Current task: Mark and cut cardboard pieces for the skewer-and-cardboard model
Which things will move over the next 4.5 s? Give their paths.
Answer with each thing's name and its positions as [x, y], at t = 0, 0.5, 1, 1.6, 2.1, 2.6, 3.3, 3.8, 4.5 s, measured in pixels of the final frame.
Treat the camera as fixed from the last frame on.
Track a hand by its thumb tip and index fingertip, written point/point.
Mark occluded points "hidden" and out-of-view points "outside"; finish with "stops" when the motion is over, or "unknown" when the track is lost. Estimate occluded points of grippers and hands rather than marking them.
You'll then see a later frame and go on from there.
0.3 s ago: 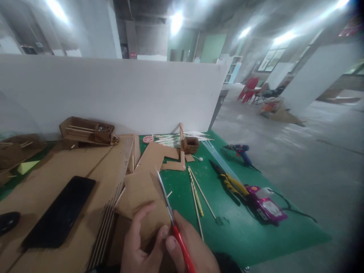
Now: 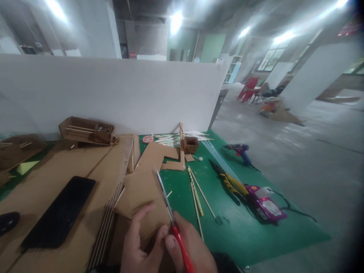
red and yellow scissors: [172, 220] [173, 221] [174, 221] [208, 212] [210, 196] [220, 189] stops
rectangular cardboard piece: [146, 203] [145, 204] [140, 203] [104, 200] stops
left hand: [162, 222]/[149, 207] [161, 222]/[149, 206] [157, 222]/[143, 207] [100, 209]/[90, 189] [154, 214]/[157, 210] [159, 209]/[157, 213] [100, 132]/[96, 133] unknown
right hand: [164, 235]/[162, 229] [162, 235]/[166, 236] [167, 236]/[169, 239] [204, 219]/[214, 221] [214, 204]/[216, 199] [184, 191]/[181, 190] [171, 186]/[169, 188] [171, 183]/[171, 186] [168, 178]/[172, 177]

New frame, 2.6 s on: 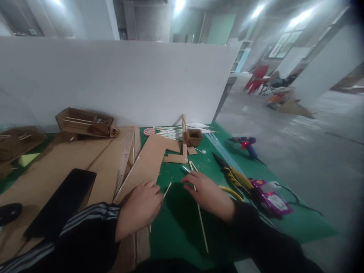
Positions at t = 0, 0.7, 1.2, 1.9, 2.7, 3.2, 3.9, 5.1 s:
rectangular cardboard piece: [104, 190] [104, 190] [104, 190] [104, 190] [104, 190] [104, 190] [104, 190] [170, 151]
left hand: [161, 201]/[158, 206] [99, 124]/[94, 124] unknown
right hand: [187, 184]/[183, 183] [173, 179]/[171, 181] [173, 176]/[173, 179] [170, 172]/[174, 170] [170, 168]/[175, 168] [170, 169]/[174, 169] [170, 170]/[172, 175] [180, 158]/[178, 158]

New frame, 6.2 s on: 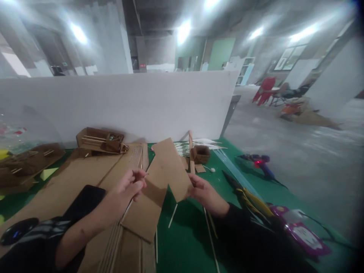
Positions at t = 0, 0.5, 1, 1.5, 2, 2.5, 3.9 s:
rectangular cardboard piece: [172, 169] [188, 209] [164, 215] [158, 212] [158, 207] stops
large notched cardboard piece: [148, 199] [153, 191] [156, 179] [158, 174] stops
yellow patterned pencil: [212, 222] [212, 222] [212, 222] [212, 222] [212, 222] [212, 222] [207, 210]
left hand: [143, 182]/[146, 179] [145, 203]/[144, 186] [150, 208]/[153, 196] [156, 235]/[164, 208] [157, 229]/[166, 209] stops
right hand: [186, 189]/[181, 175] [189, 181]/[189, 183] [180, 189]/[170, 187] [175, 206]/[165, 191] [173, 212]/[165, 192] [173, 213]/[168, 191] [199, 187]/[205, 192]

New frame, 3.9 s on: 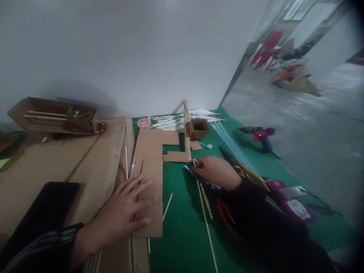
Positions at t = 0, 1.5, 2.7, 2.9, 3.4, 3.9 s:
yellow patterned pencil: [203, 191] [155, 125] [160, 141] [157, 143] [170, 141] [177, 139]
right hand: [194, 166]/[201, 171] [156, 124]/[153, 129] [138, 151]/[147, 157] [141, 151]/[149, 156] [156, 153]/[162, 158] [148, 146]/[155, 154]

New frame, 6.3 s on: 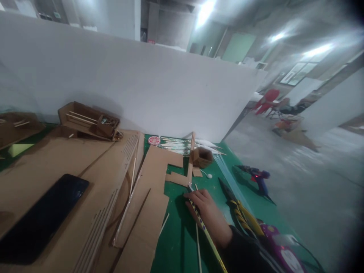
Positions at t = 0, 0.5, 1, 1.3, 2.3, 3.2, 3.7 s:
rectangular cardboard piece: [145, 231] [145, 231] [143, 232] [224, 228] [214, 215] stops
large notched cardboard piece: [144, 187] [144, 187] [146, 187] [150, 198] hidden [157, 209] [157, 209]
yellow patterned pencil: [205, 230] [206, 229] [174, 224] [261, 208] [200, 201] [198, 203] [195, 201]
right hand: [187, 202]/[182, 198] [189, 201]/[182, 199] [162, 206]/[168, 199] [222, 182]/[225, 180] [165, 188]/[163, 203] [165, 190]/[169, 204] [166, 192]/[170, 205]

